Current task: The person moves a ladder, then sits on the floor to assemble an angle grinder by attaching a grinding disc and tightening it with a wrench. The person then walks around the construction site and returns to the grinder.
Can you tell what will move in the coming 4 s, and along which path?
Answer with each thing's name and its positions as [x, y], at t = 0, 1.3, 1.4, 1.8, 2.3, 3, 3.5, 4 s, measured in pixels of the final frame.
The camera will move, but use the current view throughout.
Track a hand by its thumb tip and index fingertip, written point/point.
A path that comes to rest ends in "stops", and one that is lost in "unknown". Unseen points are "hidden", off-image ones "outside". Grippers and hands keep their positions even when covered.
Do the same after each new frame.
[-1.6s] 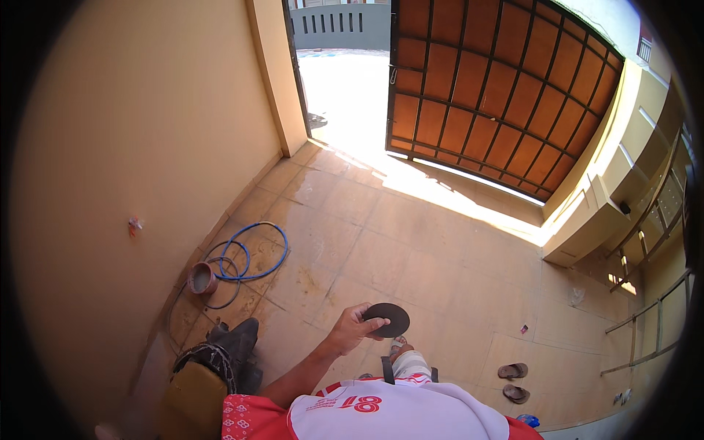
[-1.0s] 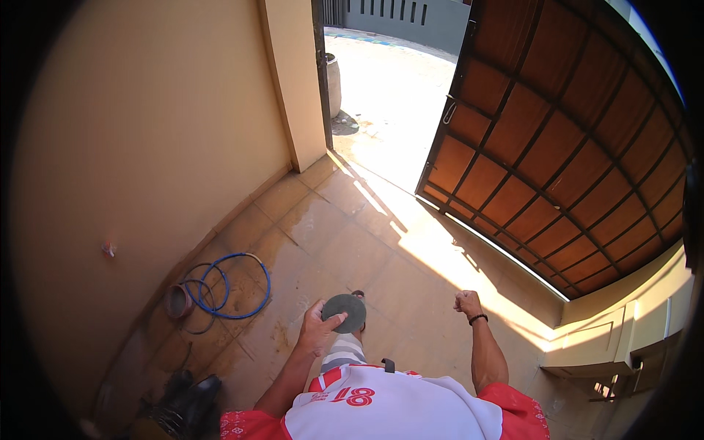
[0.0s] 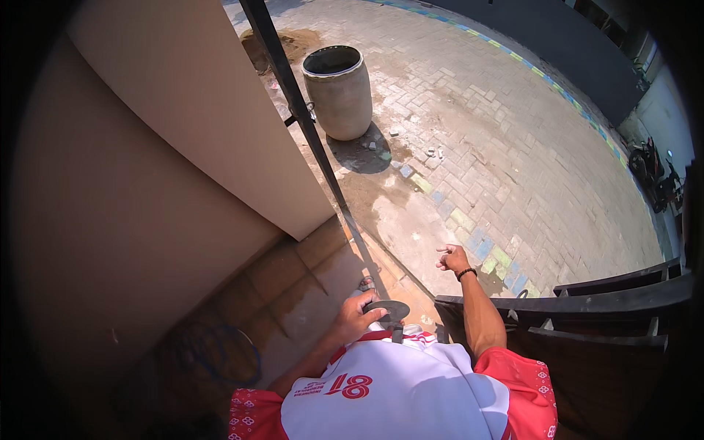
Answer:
grey-green grinding disc: [386, 310] [348, 96] [342, 91] [325, 83] [266, 98] [205, 94] [171, 107] [138, 108]
left hand: [383, 312]/[380, 311] [349, 95]/[346, 100] [342, 91]/[339, 95] [325, 82]/[321, 85] [266, 96]/[263, 100] [205, 93]/[203, 97] [170, 106]/[170, 110] [138, 108]/[137, 110]
right hand: [441, 260]/[437, 253] [399, 101]/[398, 102] [400, 105]/[399, 106] [353, 88]/[354, 90] [294, 93]/[296, 95] [270, 92]/[271, 93] [206, 92]/[206, 95] [196, 102]/[197, 103]

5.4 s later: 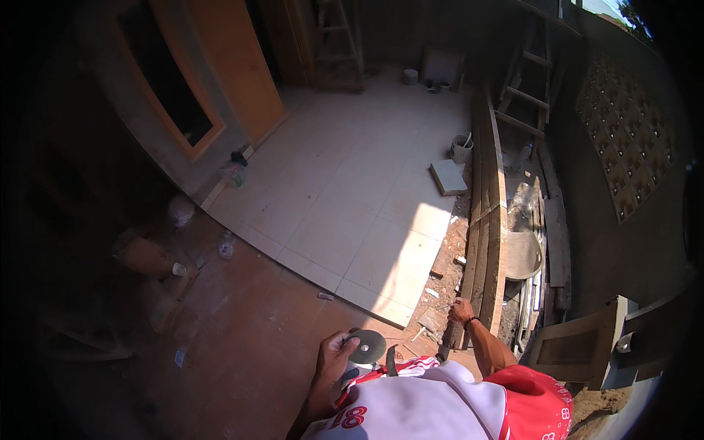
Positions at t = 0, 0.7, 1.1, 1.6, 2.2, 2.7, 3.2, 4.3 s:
grey-green grinding disc: [364, 346] [339, 124] [349, 92] [324, 74] [320, 45] [291, 48] [270, 48] [240, 57]
left hand: [358, 339]/[360, 341] [339, 117]/[339, 122] [342, 88]/[342, 92] [321, 74]/[320, 73] [318, 44]/[318, 46] [291, 48]/[290, 49] [269, 49]/[268, 49] [239, 58]/[239, 60]
right hand: [453, 305]/[450, 307] [426, 252]/[429, 253] [414, 168]/[416, 170] [381, 108]/[379, 110] [375, 96]/[375, 99] [307, 51]/[306, 53] [271, 46]/[271, 50] [240, 54]/[241, 57]

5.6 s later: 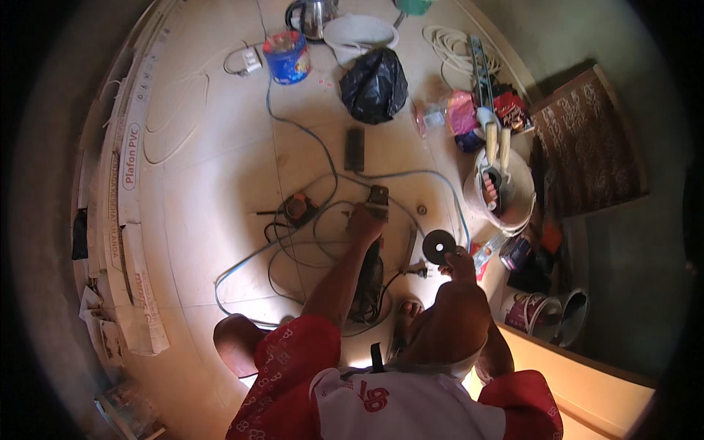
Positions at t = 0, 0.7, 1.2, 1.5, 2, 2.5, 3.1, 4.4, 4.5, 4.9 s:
grey-green grinding disc: [439, 247] [416, 186] [434, 204] [420, 199] [402, 193] [402, 192] [402, 193] [443, 270] [447, 277] [482, 286]
angle grinder: [371, 251] [400, 249] [412, 277] [399, 281] [390, 281] [391, 283] [393, 283] [392, 299] stops
metal inner flange: hidden hidden hidden hidden hidden hidden hidden [421, 213] [432, 218] [435, 223]
left hand: [386, 222]/[364, 208] [415, 229]/[393, 182] [433, 243]/[408, 184] [420, 244]/[394, 185] [410, 241]/[383, 190] [410, 243]/[383, 192] [409, 241]/[382, 197] [419, 260]/[388, 203] stops
right hand: [447, 254]/[447, 249] [437, 187]/[430, 172] [459, 207]/[456, 180] [444, 200]/[440, 178] [424, 194]/[424, 163] [420, 200]/[413, 164] [419, 203]/[411, 172] [425, 237]/[426, 195] [432, 239]/[436, 194] [445, 218]/[434, 212]

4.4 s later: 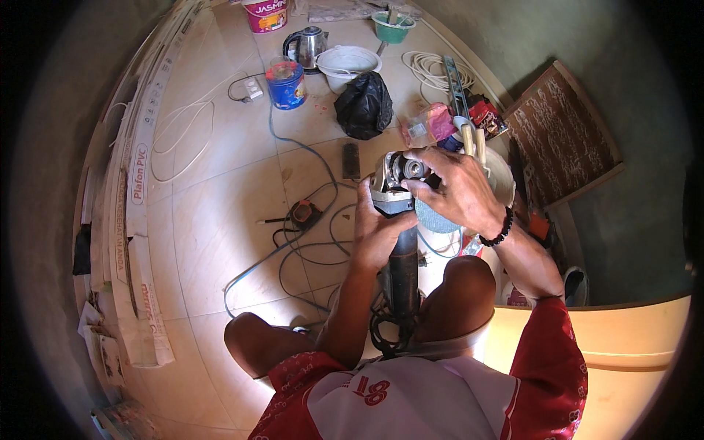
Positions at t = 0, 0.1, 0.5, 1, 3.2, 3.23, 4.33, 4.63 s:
grey-green grinding disc: [438, 212] [442, 213] [470, 214] [453, 220] [452, 218] [452, 217] [408, 173] [409, 174]
left hand: [418, 214]/[388, 175] [417, 213]/[388, 175] [418, 213]/[389, 172] [420, 213]/[393, 179] [418, 212]/[388, 182] [418, 212]/[388, 182] [416, 212]/[400, 186] [419, 214]/[398, 186]
right hand: [419, 186]/[416, 156] [424, 183]/[422, 152] [431, 164]/[423, 164] [420, 181]/[412, 158] [421, 180]/[423, 162] [421, 177]/[424, 161] [416, 166]/[412, 156] [418, 169]/[414, 158]

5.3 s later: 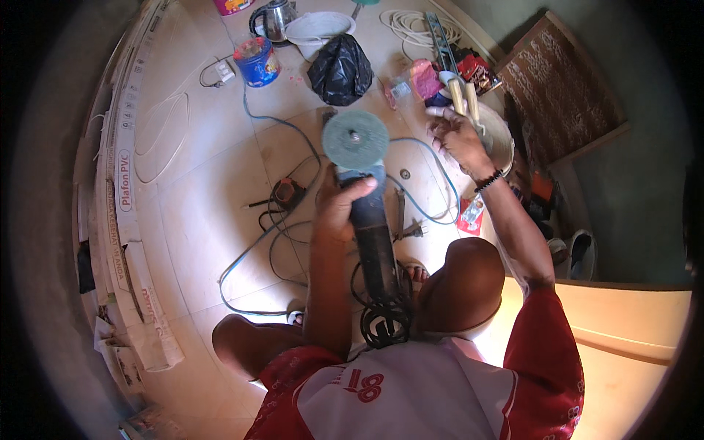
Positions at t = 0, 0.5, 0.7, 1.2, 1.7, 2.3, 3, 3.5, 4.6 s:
grey-green grinding disc: [355, 139] [316, 170] [323, 176] [357, 162] [375, 157] [380, 155] [386, 156] [387, 157] [392, 157]
angle grinder: [371, 222] [339, 243] [343, 244] [368, 232] [381, 235] [384, 235] [386, 237] stops
metal lock nut: [405, 174] [405, 175] [405, 177] [389, 138] [359, 161] [359, 159] [366, 162] [367, 162] [374, 164]
left hand: [369, 182]/[361, 159] [336, 205]/[331, 192] [342, 209]/[334, 194] [372, 201]/[356, 178] [390, 195]/[369, 173] [395, 196]/[371, 169] [398, 198]/[374, 170] stops
right hand: [431, 129]/[427, 112] [405, 182]/[407, 169] [402, 178]/[406, 173] [397, 141]/[399, 137] [392, 159]/[387, 150] [401, 158]/[385, 146] [398, 164]/[381, 142] [404, 165]/[385, 143] [411, 165]/[395, 138]

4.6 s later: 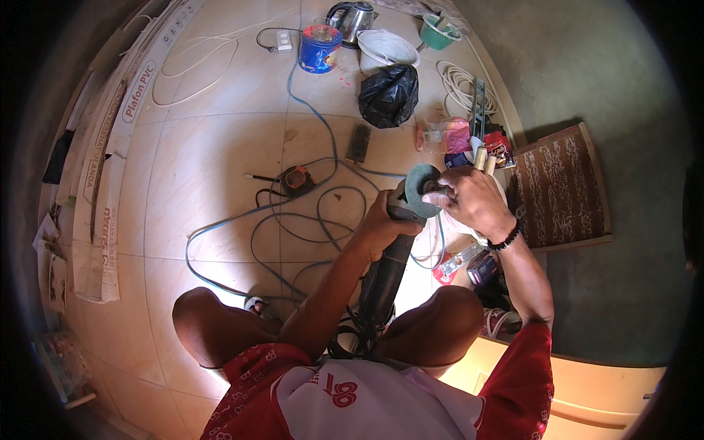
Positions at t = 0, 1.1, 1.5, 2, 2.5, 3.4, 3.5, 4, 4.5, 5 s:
grey-green grinding disc: [422, 190] [423, 190] [424, 191] [414, 183] [401, 167] [386, 172] [390, 172] [408, 176] [418, 179] [417, 171]
angle grinder: [389, 261] [389, 259] [390, 260] [386, 245] [368, 214] [362, 225] [365, 226] [375, 232] [386, 241] [392, 231]
metal lock nut: [430, 189] [430, 189] [430, 190] [421, 180] [408, 167] [390, 172] [395, 172] [413, 177] [423, 181] [423, 173]
flat metal grinder wrench: [392, 240] [392, 240] [392, 240] [392, 240] [392, 240] [422, 210] [433, 201] [448, 187] [465, 180] [446, 196]
left hand: [420, 230]/[401, 194] [421, 229]/[404, 195] [421, 227]/[405, 197] [410, 216]/[383, 180] [386, 197]/[359, 159] [381, 206]/[357, 167] [384, 206]/[361, 167] [398, 212]/[375, 167] [406, 219]/[390, 168] [410, 213]/[378, 161]
right hand: [441, 203]/[437, 175] [444, 204]/[435, 187] [443, 202]/[436, 181] [424, 192]/[426, 175] [402, 171]/[410, 168] [418, 223]/[419, 204] [429, 215]/[433, 192] [451, 196]/[445, 177] [458, 192]/[457, 170] [433, 205]/[436, 182]

